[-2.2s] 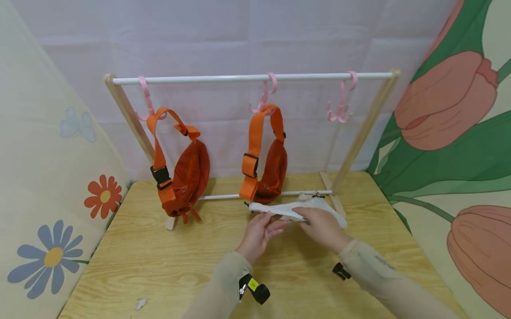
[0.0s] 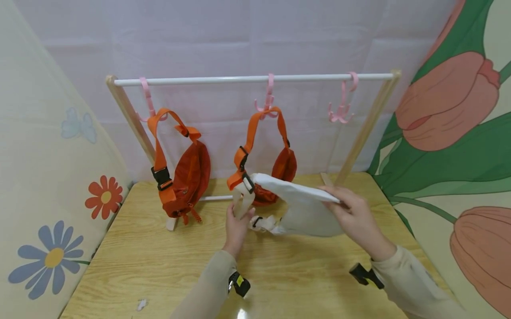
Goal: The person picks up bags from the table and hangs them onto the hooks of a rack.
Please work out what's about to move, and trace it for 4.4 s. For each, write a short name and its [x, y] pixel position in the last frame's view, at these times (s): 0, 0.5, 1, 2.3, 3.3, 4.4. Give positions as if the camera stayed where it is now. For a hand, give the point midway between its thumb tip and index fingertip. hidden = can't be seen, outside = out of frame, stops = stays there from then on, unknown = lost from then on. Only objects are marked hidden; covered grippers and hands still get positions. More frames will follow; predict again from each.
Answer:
white waist bag: [303, 209] [307, 211] [310, 217] [292, 229] [277, 229] [262, 229]
left hand: [247, 206] [234, 205] [224, 197] [221, 171] [239, 157] [254, 160]
right hand: [324, 197] [330, 197] [339, 198] [337, 224] [316, 240] [297, 243]

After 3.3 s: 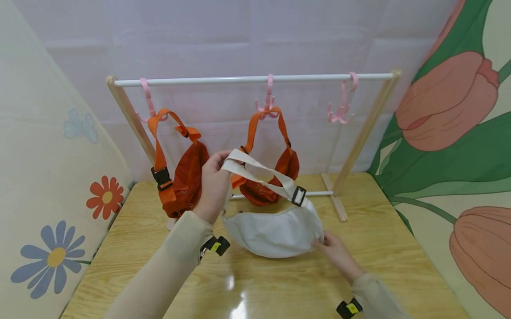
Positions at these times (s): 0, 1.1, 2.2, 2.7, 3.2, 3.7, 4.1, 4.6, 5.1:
white waist bag: [276, 229] [261, 229] [268, 234] [270, 235] [277, 236] [281, 230] [292, 235] [289, 230] [300, 229]
left hand: [238, 157] [253, 160] [260, 162] [264, 166] [275, 168] [279, 175] [278, 180] [276, 179] [283, 175]
right hand: [316, 240] [296, 243] [281, 191] [278, 182] [290, 170] [307, 164] [311, 170] [323, 177] [339, 169]

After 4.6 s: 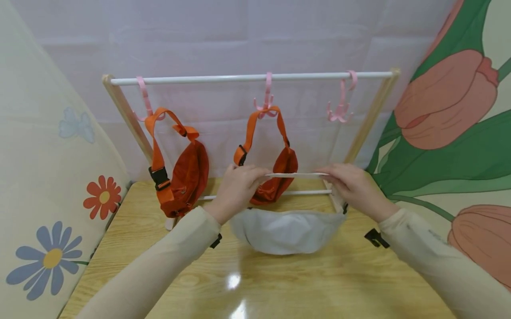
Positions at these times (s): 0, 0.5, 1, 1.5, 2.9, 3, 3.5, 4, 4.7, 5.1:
white waist bag: [288, 229] [299, 229] [307, 219] [312, 217] [311, 201] [311, 201] [312, 194] [310, 190] [309, 183] [309, 179]
left hand: [275, 178] [282, 175] [288, 167] [289, 161] [292, 145] [291, 142] [291, 133] [289, 126] [287, 118] [286, 116]
right hand: [322, 177] [338, 169] [351, 158] [359, 146] [365, 127] [366, 126] [368, 120] [367, 112] [365, 105] [362, 103]

